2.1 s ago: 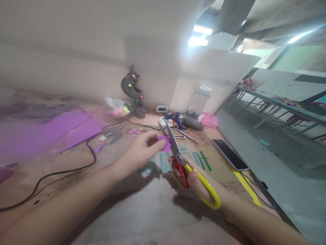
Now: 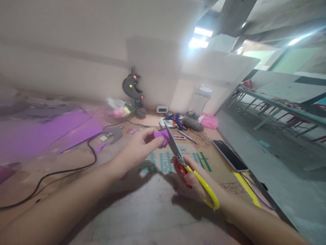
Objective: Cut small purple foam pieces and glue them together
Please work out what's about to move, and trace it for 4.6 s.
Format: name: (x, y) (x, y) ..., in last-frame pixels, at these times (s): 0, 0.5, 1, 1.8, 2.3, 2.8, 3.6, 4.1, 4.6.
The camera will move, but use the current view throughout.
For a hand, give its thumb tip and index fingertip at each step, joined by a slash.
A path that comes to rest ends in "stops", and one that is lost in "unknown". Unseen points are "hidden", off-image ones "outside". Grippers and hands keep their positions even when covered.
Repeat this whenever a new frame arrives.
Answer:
small purple foam piece: (162, 137) (161, 136) (160, 136) (162, 139) (162, 139) (162, 139) (164, 140) (169, 144) (170, 144)
left hand: (165, 138)/(164, 143) (164, 137)/(162, 143) (163, 136)/(162, 141) (165, 140)/(167, 145) (165, 141)/(165, 146) (165, 141)/(166, 145) (164, 139)/(161, 145) (169, 145)/(166, 152) (171, 146)/(167, 154)

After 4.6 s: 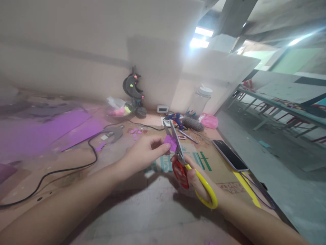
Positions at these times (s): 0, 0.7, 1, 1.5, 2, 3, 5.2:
small purple foam piece: (171, 143) (167, 142) (166, 140) (162, 138) (161, 134) (164, 138) (164, 140)
left hand: (171, 145)/(168, 153) (168, 140)/(165, 148) (166, 139)/(162, 148) (162, 136)/(159, 143) (164, 135)/(162, 142) (168, 141)/(169, 143) (170, 141)/(171, 141)

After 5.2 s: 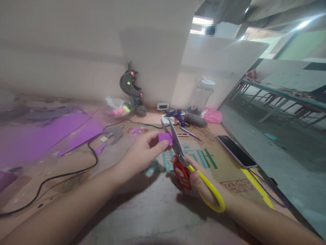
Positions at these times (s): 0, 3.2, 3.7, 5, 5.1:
left hand: (171, 140)/(173, 140) (166, 137)/(164, 143) (166, 136)/(162, 141) (164, 137)/(161, 142) (165, 137)/(162, 143)
right hand: (194, 175)/(173, 164) (189, 176)/(173, 164) (188, 179)/(172, 166) stops

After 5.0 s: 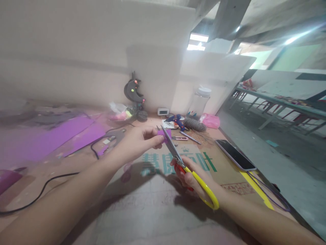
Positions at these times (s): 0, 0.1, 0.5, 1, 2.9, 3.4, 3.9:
small purple foam piece: (164, 135) (164, 135) (166, 137) (167, 139) (168, 142) (167, 140) (166, 139)
left hand: (164, 137)/(161, 143) (165, 138)/(162, 144) (172, 142)/(169, 149) (173, 144)/(171, 153) (168, 144)/(168, 150) (166, 143)/(164, 147) (164, 139)/(162, 145)

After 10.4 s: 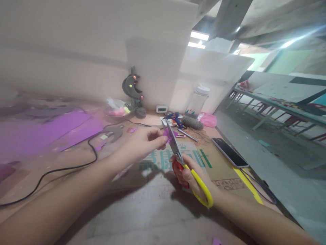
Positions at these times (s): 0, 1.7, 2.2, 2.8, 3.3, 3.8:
scissors with yellow and red handles: hidden (182, 163) (182, 162) (175, 144) (177, 147) (178, 147)
small purple foam piece: (167, 136) (169, 137) (168, 137) (160, 126) (163, 130) (164, 130)
left hand: (168, 138)/(164, 145) (170, 137)/(165, 143) (170, 137)/(165, 143) (161, 125)/(159, 131) (165, 130)/(160, 135) (165, 130)/(162, 134)

